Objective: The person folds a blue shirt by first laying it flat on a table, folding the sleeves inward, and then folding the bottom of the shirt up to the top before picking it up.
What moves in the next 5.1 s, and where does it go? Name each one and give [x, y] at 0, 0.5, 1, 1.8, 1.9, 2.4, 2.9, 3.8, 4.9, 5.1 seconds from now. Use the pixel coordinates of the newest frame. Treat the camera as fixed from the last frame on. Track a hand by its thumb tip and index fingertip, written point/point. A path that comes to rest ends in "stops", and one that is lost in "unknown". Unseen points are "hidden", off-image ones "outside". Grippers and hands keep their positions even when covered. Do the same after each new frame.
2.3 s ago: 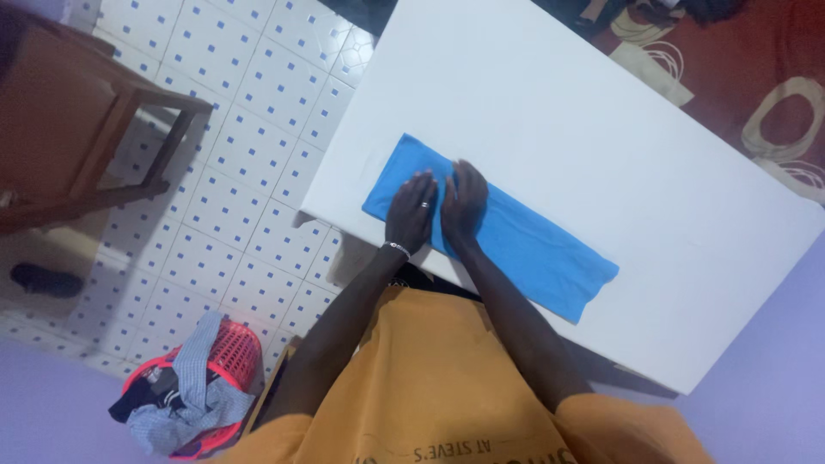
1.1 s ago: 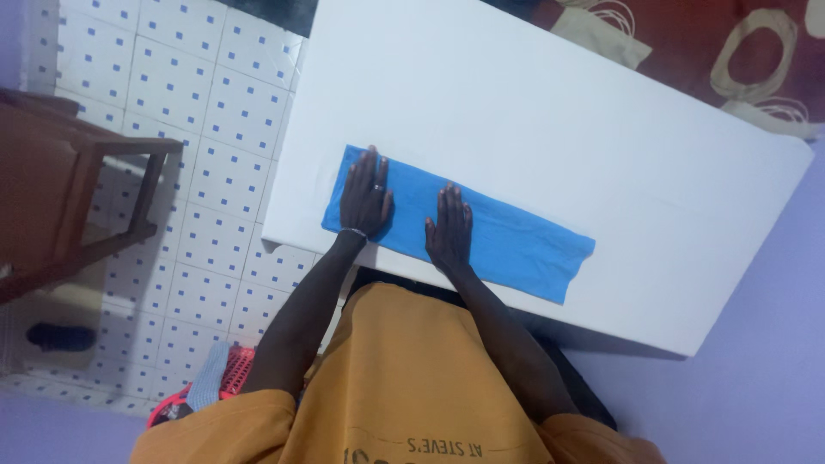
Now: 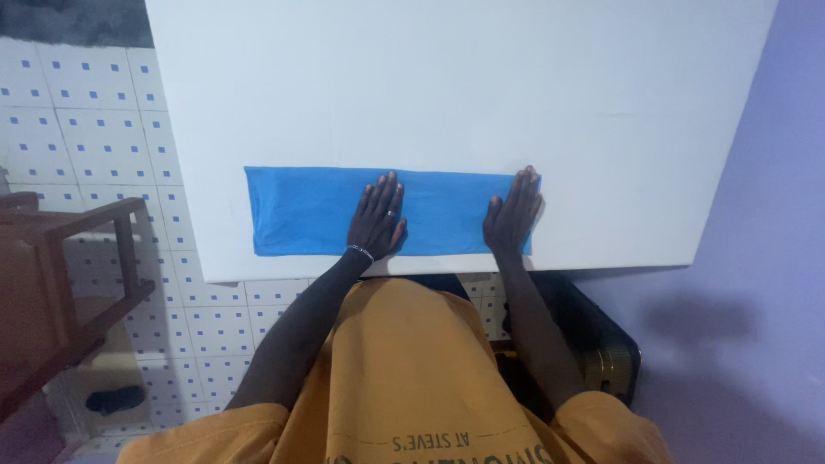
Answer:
left hand: [402, 220]/[397, 183] [402, 224]/[398, 187] [399, 224]/[395, 188] [400, 222]/[396, 186] [401, 222]/[396, 186] [308, 198]/[280, 169] [262, 201]/[230, 173] [276, 198]/[271, 198] [310, 200]/[297, 171] [316, 197]/[295, 163]
right hand: [496, 195]/[521, 172] [494, 249]/[523, 230] [537, 192]/[540, 196] [482, 207]/[505, 182] [491, 204]/[516, 181] [501, 201]/[522, 177] [480, 207]/[501, 184] [371, 223]/[362, 209] [339, 241]/[330, 206] [341, 242]/[330, 207]

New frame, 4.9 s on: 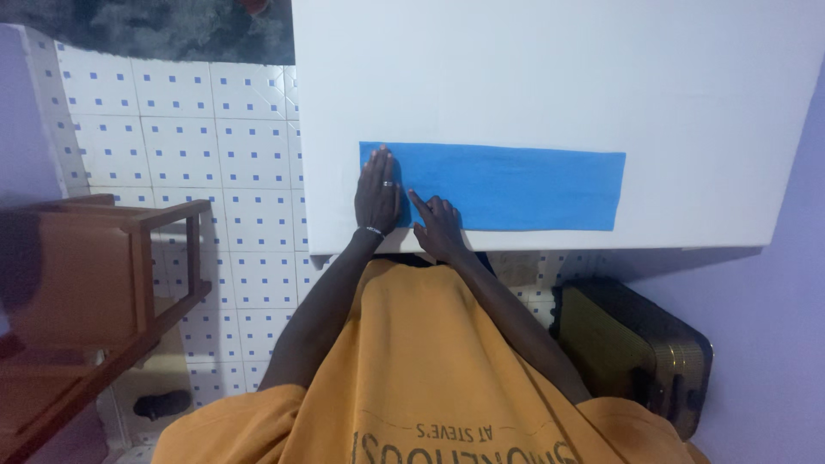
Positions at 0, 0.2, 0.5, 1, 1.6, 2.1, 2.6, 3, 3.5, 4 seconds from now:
blue shirt: [491, 188] [491, 188] [491, 188] [491, 188] [491, 188] [491, 188] [505, 194] [506, 197] [497, 203] [494, 216]
left hand: [394, 184]/[387, 155] [400, 183]/[385, 148] [396, 175]/[374, 141] [384, 206]/[362, 181] [390, 202]/[379, 207] [386, 198]/[370, 189] [392, 190]/[393, 186] [417, 207]/[417, 191] [447, 224]/[434, 186] [420, 232]/[428, 198]
right hand: [416, 227]/[411, 192] [418, 228]/[413, 192] [420, 235]/[416, 199] [425, 246]/[423, 212] [427, 222]/[438, 194] [453, 182]/[443, 170] [455, 178]/[437, 165] [452, 179]/[427, 169] [443, 223]/[445, 210] [444, 233]/[451, 218]

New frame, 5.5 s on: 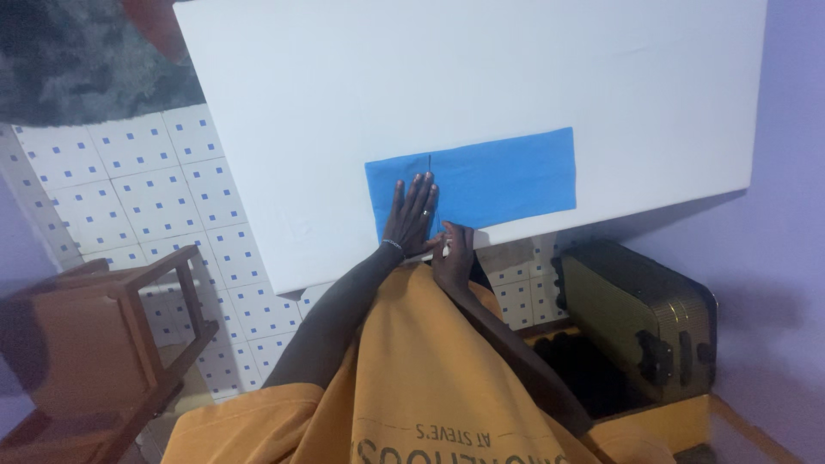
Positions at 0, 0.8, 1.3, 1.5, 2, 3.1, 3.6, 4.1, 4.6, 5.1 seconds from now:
blue shirt: [473, 186] [473, 186] [473, 186] [473, 186] [473, 186] [473, 186] [442, 184] [406, 200] [411, 205] [417, 202]
left hand: [446, 234]/[431, 184] [404, 199]/[409, 167] [407, 199]/[419, 157] [414, 189]/[420, 151] [407, 203]/[409, 166] [371, 203]/[366, 211] [372, 201]/[364, 198] [363, 218]/[348, 217] [391, 220]/[383, 212] [366, 194]/[361, 186]
right hand: [441, 239]/[445, 222] [395, 230]/[412, 197] [392, 229]/[416, 204] [387, 240]/[412, 209] [396, 250]/[415, 217] [382, 202]/[397, 173] [385, 197]/[398, 175] [369, 205]/[352, 206] [412, 209]/[400, 209] [416, 222]/[428, 205]

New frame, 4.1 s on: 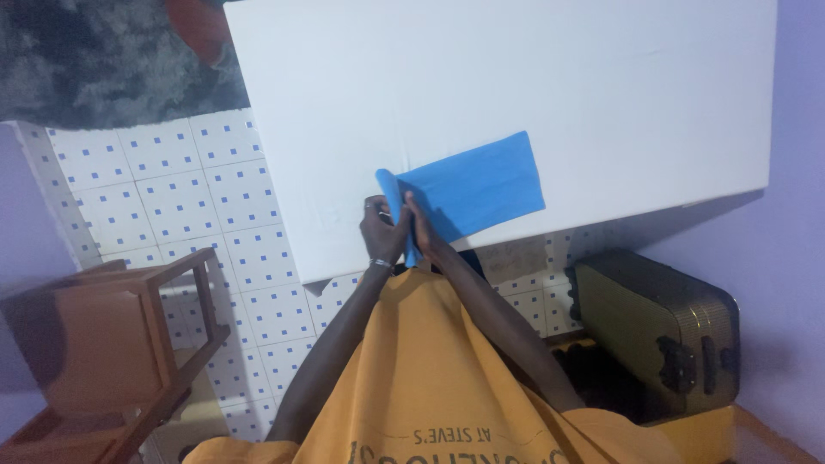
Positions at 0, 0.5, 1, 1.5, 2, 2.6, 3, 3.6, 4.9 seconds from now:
blue shirt: [464, 193] [467, 199] [472, 197] [468, 199] [480, 211] stops
left hand: [406, 206]/[391, 204] [436, 211]/[427, 202] [409, 182]/[405, 173] [406, 182]/[404, 175] [451, 213]/[467, 190] [444, 220]/[470, 199] [453, 225]/[472, 198] [462, 253]/[482, 222] [428, 258]/[412, 229]
right hand: [411, 193]/[390, 193] [455, 201]/[440, 200] [453, 215]/[466, 198] [455, 221]/[471, 200] [420, 243]/[449, 217] [411, 249]/[448, 221] [419, 252]/[454, 227] [435, 264]/[475, 243] [453, 260]/[460, 235]

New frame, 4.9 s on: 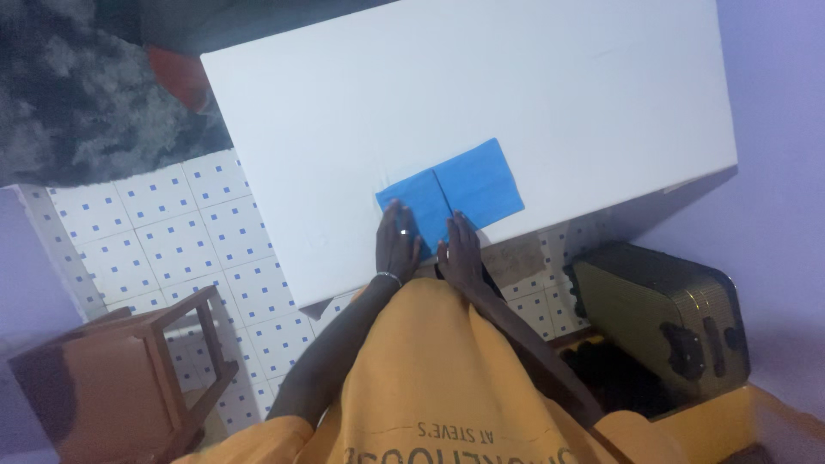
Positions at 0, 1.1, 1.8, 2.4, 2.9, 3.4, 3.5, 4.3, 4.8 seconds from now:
blue shirt: [451, 200] [436, 209] [445, 194] [453, 187] [453, 205] stops
left hand: [418, 237]/[405, 207] [410, 227]/[390, 224] [449, 218]/[446, 196] [444, 217]/[444, 183] [450, 219]/[455, 182] [457, 209]/[460, 178] [455, 209]/[458, 177] [451, 210]/[453, 177] [453, 227]/[461, 194]
right hand: [442, 241]/[452, 218] [423, 223]/[427, 203] [465, 193]/[471, 178] [478, 179]/[486, 161] [472, 196]/[480, 175] [462, 206]/[472, 178] [462, 205]/[472, 176] [458, 205]/[474, 177] [456, 220]/[472, 191]

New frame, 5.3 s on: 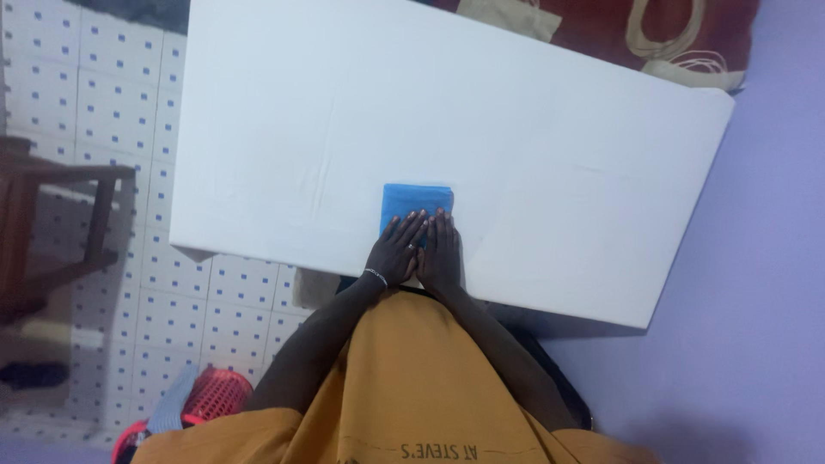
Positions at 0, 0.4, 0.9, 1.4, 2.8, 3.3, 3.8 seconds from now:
blue shirt: [415, 226] [415, 226] [380, 335] [404, 381] outside outside outside
left hand: [416, 254]/[424, 219] [410, 251]/[418, 221] [376, 280]/[357, 258] [363, 323]/[368, 318] [468, 420]/[467, 412] [487, 462]/[474, 450] [519, 435]/[516, 434]
right hand: [420, 247]/[435, 217] [423, 282]/[433, 261] [406, 321]/[413, 313] [410, 345]/[411, 337] outside/[499, 448] outside outside

